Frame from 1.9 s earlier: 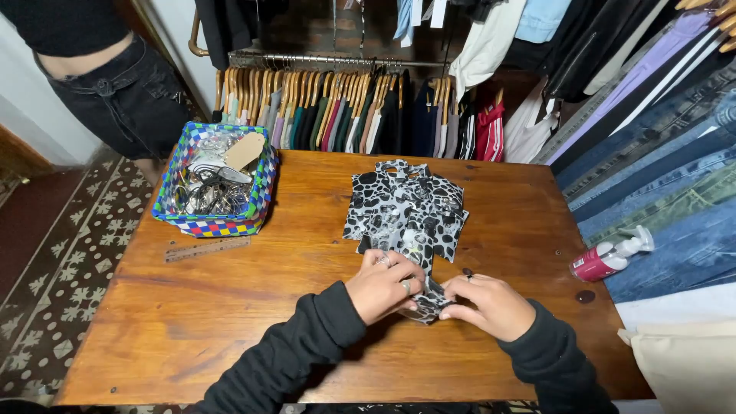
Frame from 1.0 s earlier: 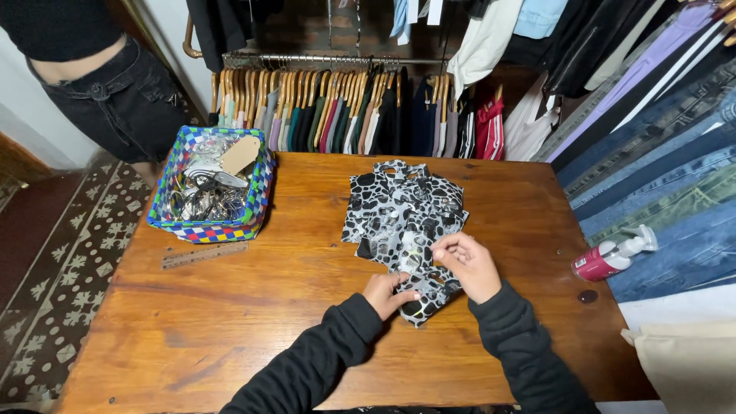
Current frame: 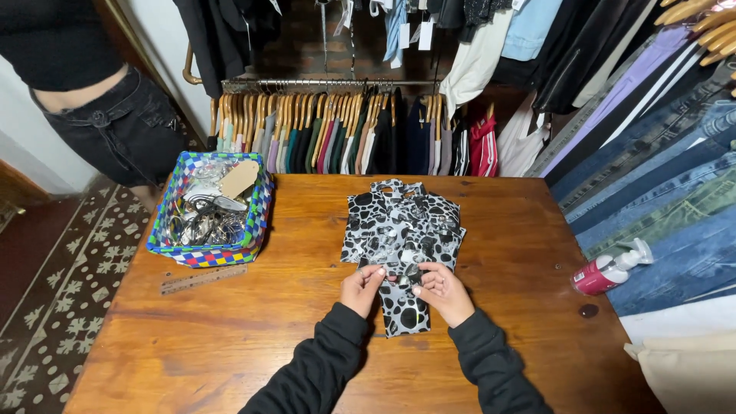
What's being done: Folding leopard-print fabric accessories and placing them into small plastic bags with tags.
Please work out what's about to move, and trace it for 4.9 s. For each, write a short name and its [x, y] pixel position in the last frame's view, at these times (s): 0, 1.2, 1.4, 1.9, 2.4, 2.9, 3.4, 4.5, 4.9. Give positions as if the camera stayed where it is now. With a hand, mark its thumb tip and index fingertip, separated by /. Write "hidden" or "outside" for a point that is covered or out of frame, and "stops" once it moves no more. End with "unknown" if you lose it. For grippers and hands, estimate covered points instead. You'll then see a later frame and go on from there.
leopard-print plastic bag: [403, 251] [414, 236] [414, 236] [414, 236] [414, 236] [414, 236] [410, 237] [401, 271] [411, 274]
left hand: [384, 270]/[388, 267] [384, 318]/[363, 282] [384, 318]/[363, 282] [379, 318]/[363, 282] [284, 293]/[330, 265] [393, 336]/[362, 289] [389, 330]/[378, 296] [383, 297]/[387, 284] [394, 302]/[390, 304]
right hand: [413, 290]/[419, 266] [446, 298]/[475, 267] [446, 297]/[474, 267] [449, 293]/[470, 266] [508, 288]/[450, 262] [409, 332]/[440, 289] [419, 259]/[416, 228] [414, 247]/[411, 248] [429, 248]/[427, 253]

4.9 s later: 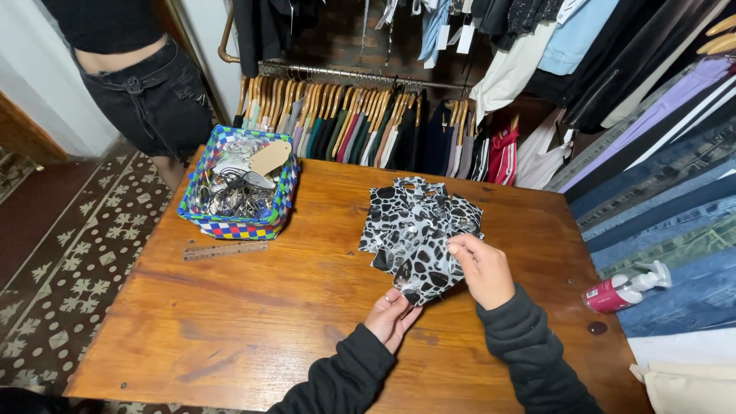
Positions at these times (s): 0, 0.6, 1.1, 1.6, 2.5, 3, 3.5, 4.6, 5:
leopard-print plastic bag: [429, 270] [492, 264] [482, 270] [432, 298] [532, 272] stops
leopard-print plastic bag: hidden hidden hidden hidden [423, 225] [423, 267] [426, 276] [498, 274] [456, 255]
small clear packet with yellow sticker: [399, 294] [316, 224] [328, 210] stops
dark beaded bracelet: hidden hidden hidden hidden hidden hidden [406, 297] [325, 237] [318, 235]
left hand: [407, 296]/[403, 297] [317, 230]/[315, 227] [374, 255]/[381, 253] [418, 287]/[425, 291] [408, 234]/[407, 223] [399, 275]/[399, 251] [382, 270]/[410, 271] [322, 231]/[319, 226] [324, 232]/[321, 216]
right hand: [453, 246]/[449, 251] [526, 265]/[525, 262] [498, 299]/[503, 291] [434, 315]/[444, 288] [489, 277]/[495, 259] [456, 272]/[457, 269] [445, 255]/[446, 259] [532, 284]/[534, 282] [485, 265]/[489, 252]

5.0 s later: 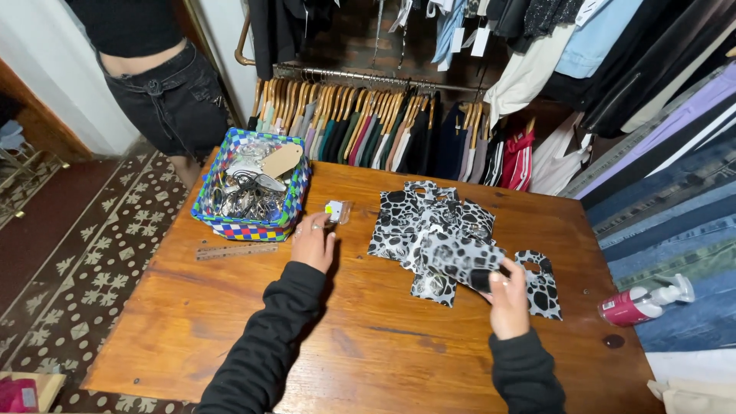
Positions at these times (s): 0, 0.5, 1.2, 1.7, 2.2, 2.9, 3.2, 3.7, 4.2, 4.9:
leopard-print plastic bag: [462, 260] [373, 277] [530, 282] [531, 278] [531, 280] [531, 280] [531, 280] [531, 280] [531, 280] hidden
leopard-print plastic bag: [435, 285] [435, 285] [437, 275] [432, 292] [430, 305] [436, 281] [458, 244] [342, 267] [566, 237] [535, 280]
clear jewelry packets with white cards: hidden hidden hidden hidden hidden [409, 303] [397, 291] [368, 337] [356, 316] [336, 287]
left hand: [331, 233]/[329, 217] [368, 279]/[369, 257] [443, 308]/[453, 277] [437, 336]/[442, 298] [430, 278]/[425, 282] [390, 280]/[397, 299] [390, 296]/[387, 289] [368, 333]/[370, 324] [350, 314]/[356, 303] [304, 262]/[320, 240]
right hand: [493, 272]/[498, 258] [388, 302]/[403, 268] [545, 297]/[577, 283] [510, 281]/[529, 258] [428, 329]/[448, 331] [453, 268]/[456, 267] [499, 241]/[506, 244] [333, 301]/[332, 282] [599, 260]/[601, 260] [479, 299]/[484, 284]

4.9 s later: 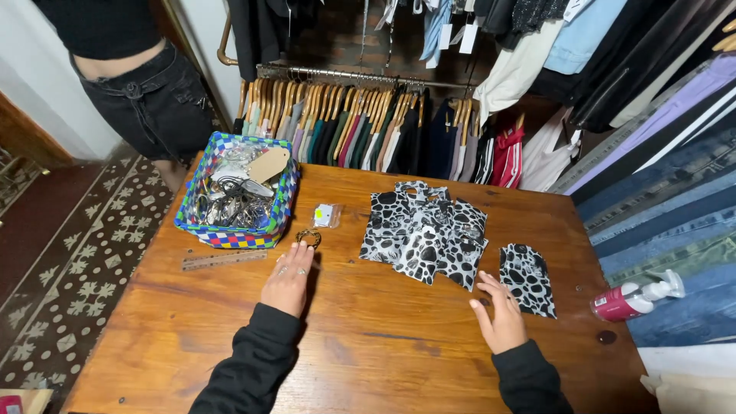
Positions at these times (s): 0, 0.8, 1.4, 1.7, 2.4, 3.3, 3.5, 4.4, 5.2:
leopard-print plastic bag: [419, 254] [418, 253] [412, 285] [415, 271] [458, 268] [527, 276] stops
clear jewelry packets with white cards: [324, 303] [303, 279] stops
bunch of white tag cards: hidden hidden hidden hidden [370, 269] [350, 269] [361, 275] [350, 260] [305, 242]
left hand: [294, 270]/[310, 248] [396, 289]/[398, 265] [411, 256]/[406, 249] [366, 256]/[378, 265] [339, 257]/[340, 256] [338, 242]/[338, 244] [346, 252]/[340, 254] [348, 259]/[339, 246] [367, 217]/[374, 214]
right hand: [473, 302]/[478, 285] [428, 233]/[436, 225] [400, 299]/[417, 258] [442, 273]/[447, 262] [492, 258]/[486, 262] [514, 305]/[509, 280] [529, 291]/[529, 265] [431, 321]/[436, 298] [435, 319]/[430, 310]

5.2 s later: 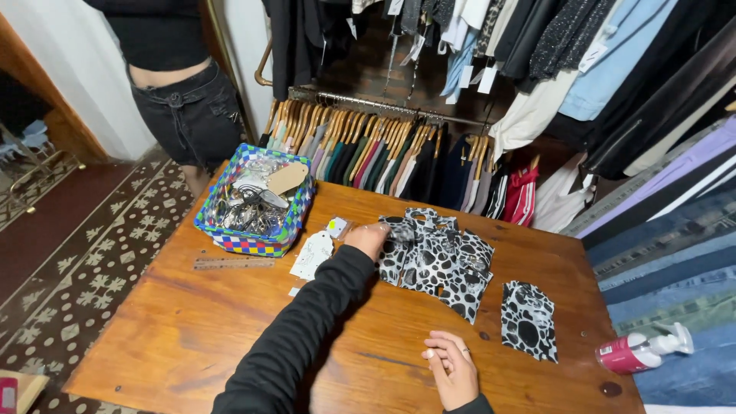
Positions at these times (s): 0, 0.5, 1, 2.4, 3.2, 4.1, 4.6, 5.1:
leopard-print plastic bag: [400, 239] [435, 295] [415, 313] [430, 339] stops
black-and-white patterned hair tie: hidden hidden [394, 333] [426, 320] stops
left hand: [374, 239]/[381, 237] [398, 277]/[400, 267] [371, 299]/[410, 300] [418, 311]/[426, 311] stops
right hand: [431, 349]/[427, 340] [436, 332]/[437, 327] [446, 298]/[444, 298] [431, 324]/[428, 320] stops

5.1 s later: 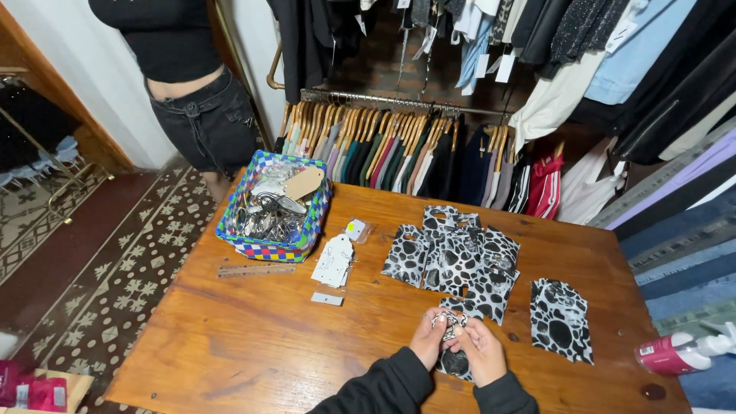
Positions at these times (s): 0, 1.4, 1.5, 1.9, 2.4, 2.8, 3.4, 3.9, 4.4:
leopard-print plastic bag: [457, 345] [457, 345] [457, 345] [457, 345] [454, 335] [505, 320] [553, 314] [562, 312] [552, 306]
black-and-white patterned hair tie: [450, 324] [391, 262] [369, 235] [356, 220] [341, 232] stops
left hand: [444, 315]/[452, 316] [393, 262]/[401, 255] [370, 238]/[379, 235] [349, 208]/[354, 202] [434, 291]/[433, 284] [444, 308]/[452, 303] [448, 315]/[457, 312] [456, 319]/[464, 317] [460, 324]/[468, 322]
right hand: [455, 330]/[453, 325] [467, 324]/[465, 313] [467, 324]/[465, 312] [468, 326]/[466, 316] [445, 363]/[447, 341] [528, 348]/[524, 348] [541, 304]/[555, 289] [494, 275]/[497, 269] [518, 307]/[532, 292]

